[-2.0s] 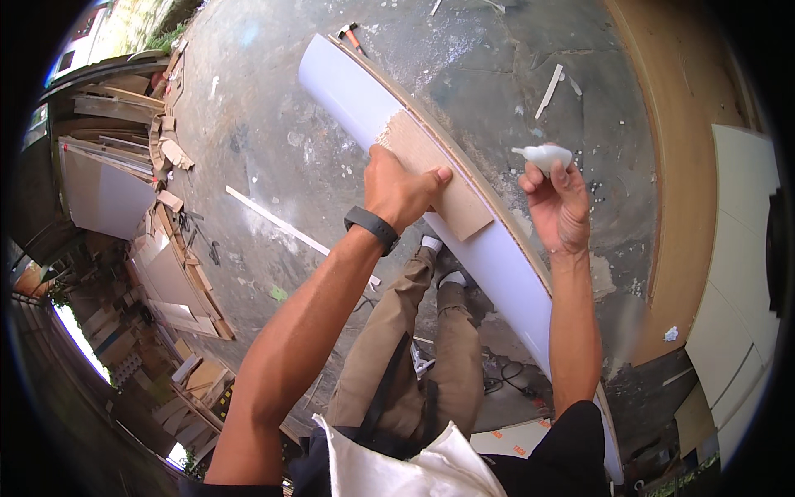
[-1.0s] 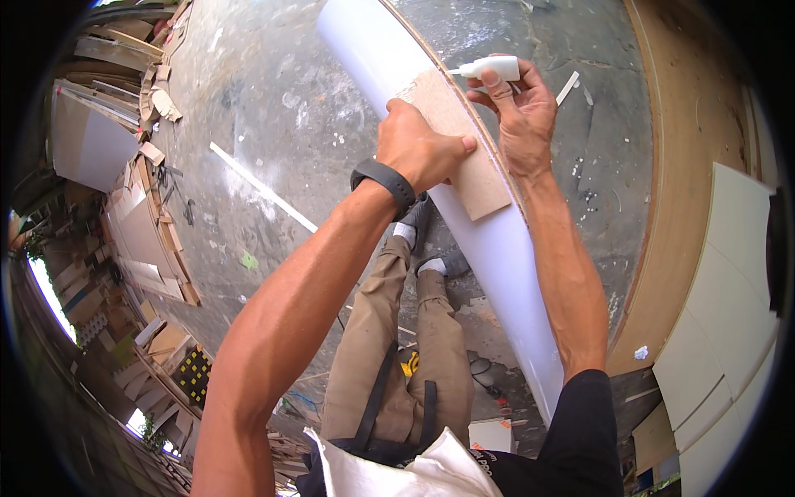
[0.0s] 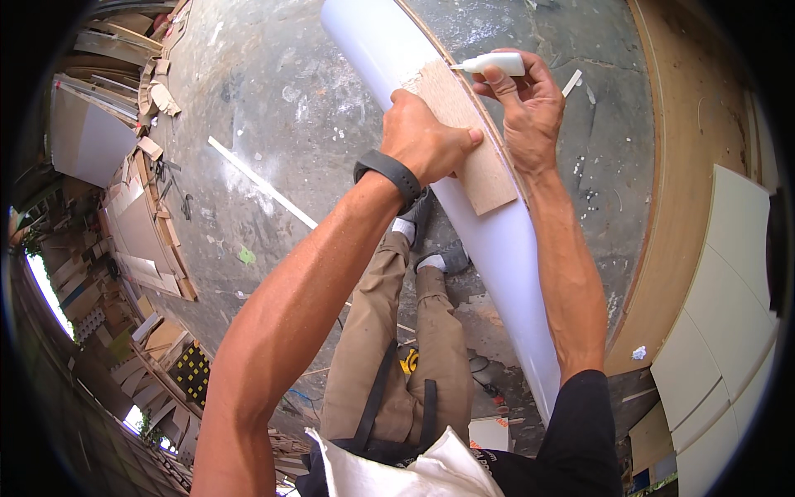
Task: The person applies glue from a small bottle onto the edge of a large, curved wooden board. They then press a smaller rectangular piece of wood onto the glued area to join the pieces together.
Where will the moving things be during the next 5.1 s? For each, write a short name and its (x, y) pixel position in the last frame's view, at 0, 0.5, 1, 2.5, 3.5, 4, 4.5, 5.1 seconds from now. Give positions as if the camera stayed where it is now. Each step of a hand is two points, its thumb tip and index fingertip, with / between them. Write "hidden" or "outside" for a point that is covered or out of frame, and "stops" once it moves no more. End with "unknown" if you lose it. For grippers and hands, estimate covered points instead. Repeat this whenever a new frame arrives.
small white glue bottle: (497, 63) (509, 76) (505, 74) (513, 85) (511, 79) (519, 94) (515, 91) (515, 88)
left hand: (475, 134)/(419, 114) (473, 134)/(417, 116) (474, 133)/(419, 117) (471, 130)/(427, 116) (462, 129)/(435, 113) (469, 129)/(432, 119) stops
right hand: (487, 66)/(493, 58) (498, 77)/(504, 69) (495, 77)/(500, 69) (504, 88)/(508, 79) (502, 81)/(506, 74) (510, 99)/(511, 88) (505, 94)/(508, 85) (503, 91)/(507, 82)

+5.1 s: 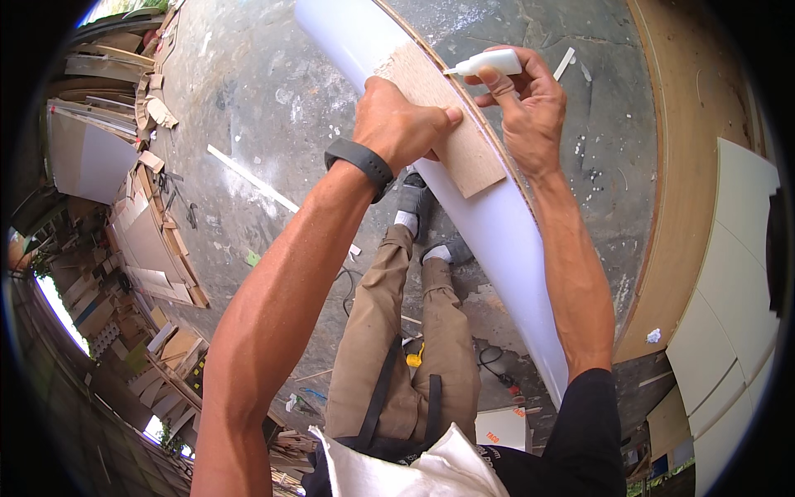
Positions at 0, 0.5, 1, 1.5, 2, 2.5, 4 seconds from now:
small white glue bottle: (493, 63) (502, 73) (502, 73) (498, 70) (506, 79) (503, 76) (513, 89)
right hand: (481, 67)/(485, 58) (490, 78)/(493, 69) (488, 80)/(492, 67) (483, 78)/(489, 64) (493, 84)/(496, 71) (488, 83)/(494, 70) (502, 97)/(503, 82)

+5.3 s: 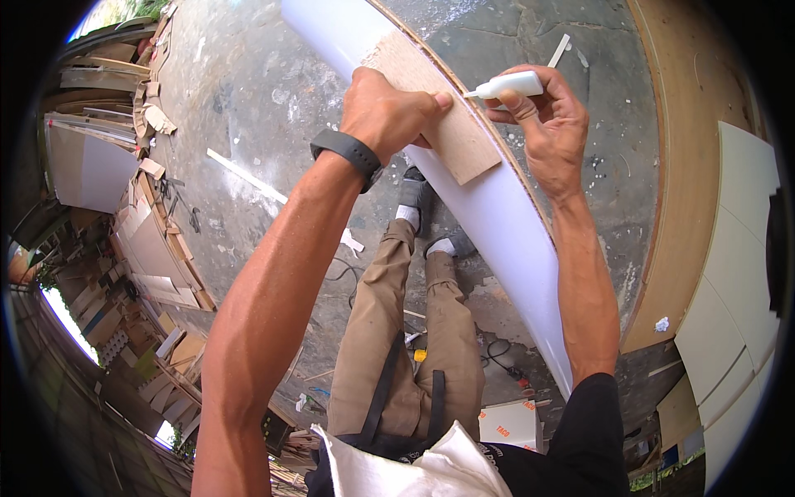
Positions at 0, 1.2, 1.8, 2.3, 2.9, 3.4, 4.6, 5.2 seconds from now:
small white glue bottle: (513, 84) (520, 94) (522, 98) (526, 104) (529, 110) (533, 116) (542, 132) (544, 139)
right hand: (503, 90)/(502, 79) (508, 101)/(510, 87) (511, 105)/(513, 91) (514, 111)/(515, 98) (517, 118)/(520, 103) (520, 122)/(522, 108) (534, 139)/(533, 122) (536, 145)/(537, 130)

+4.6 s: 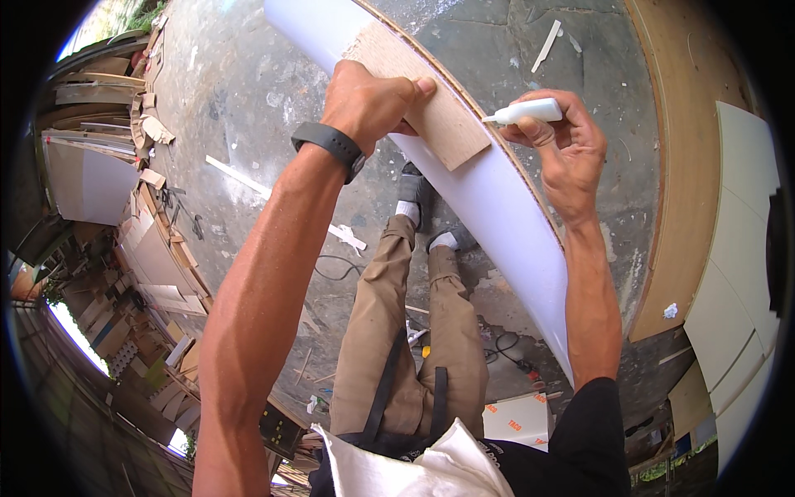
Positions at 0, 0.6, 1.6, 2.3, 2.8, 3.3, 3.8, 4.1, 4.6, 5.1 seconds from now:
small white glue bottle: (530, 112) (533, 120) (531, 204) (474, 211) (487, 218) (490, 219) stops
small rectangular plywood piece: (416, 91) (416, 90) (412, 107) stops
left hand: (429, 86)/(394, 84) (426, 83)/(403, 90) (423, 88)/(399, 77) (419, 96)/(388, 81) (415, 109)/(372, 90) (419, 111)/(373, 88) (420, 107)/(371, 82) stops
right hand: (523, 120)/(521, 103) (525, 126)/(525, 110) (530, 205)/(535, 176) (450, 170)/(461, 204) (458, 171)/(473, 211) (459, 174)/(477, 215) stops

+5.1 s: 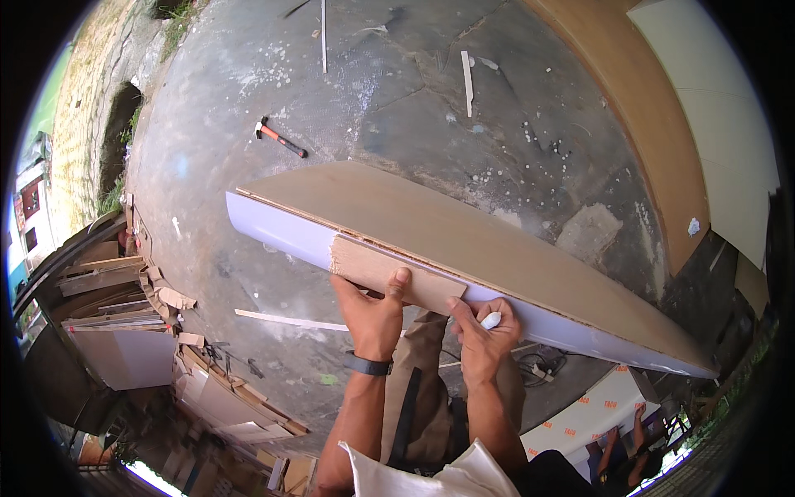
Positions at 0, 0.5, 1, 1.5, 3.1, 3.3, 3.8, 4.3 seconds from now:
small white glue bottle: (491, 321) (489, 323) (492, 347) (511, 359) (508, 338) (502, 299) hidden hidden
small rectangular plywood piece: (397, 275) (397, 275) (378, 312) (358, 320) (322, 328) (319, 333) (337, 344) (243, 307)
left hand: (403, 266)/(357, 256) (400, 269)/(356, 252) (372, 305)/(349, 287) (350, 313)/(332, 305) (316, 318)/(312, 313) (314, 324)/(315, 318) (325, 336)/(329, 332) (252, 306)/(239, 298)
right hand: (452, 300)/(480, 322) (451, 302)/(478, 324) (449, 339)/(477, 352) (484, 349)/(499, 361) (498, 343)/(507, 341) (500, 300)/(507, 299) (486, 264)/(493, 259) (488, 289)/(502, 283)

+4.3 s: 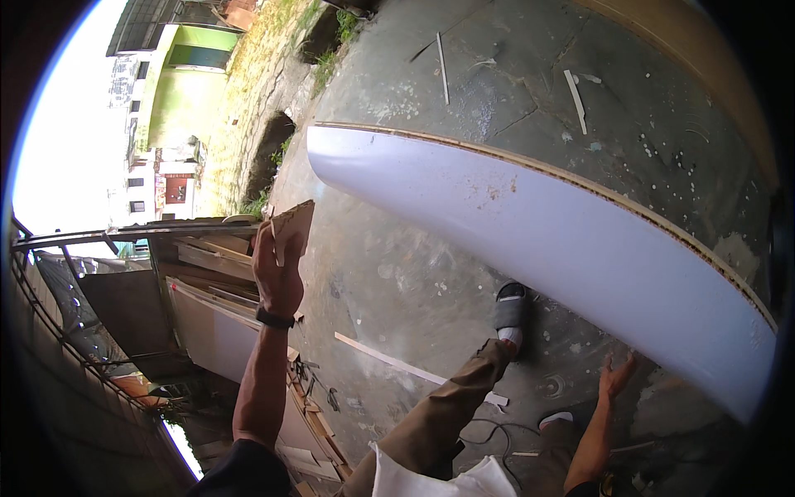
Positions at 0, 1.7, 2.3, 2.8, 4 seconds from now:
small rectangular plywood piece: (292, 231) (336, 146) (345, 151) (347, 149) (308, 192)
left hand: (301, 235)/(291, 220) (275, 136)/(272, 139) (295, 140)/(336, 135) (302, 141)/(337, 135) (274, 166)/(281, 172)
right hand: (612, 358)/(629, 350) (385, 160)/(369, 138) (390, 161)/(375, 140) (397, 158)/(386, 124) (608, 432)/(610, 433)

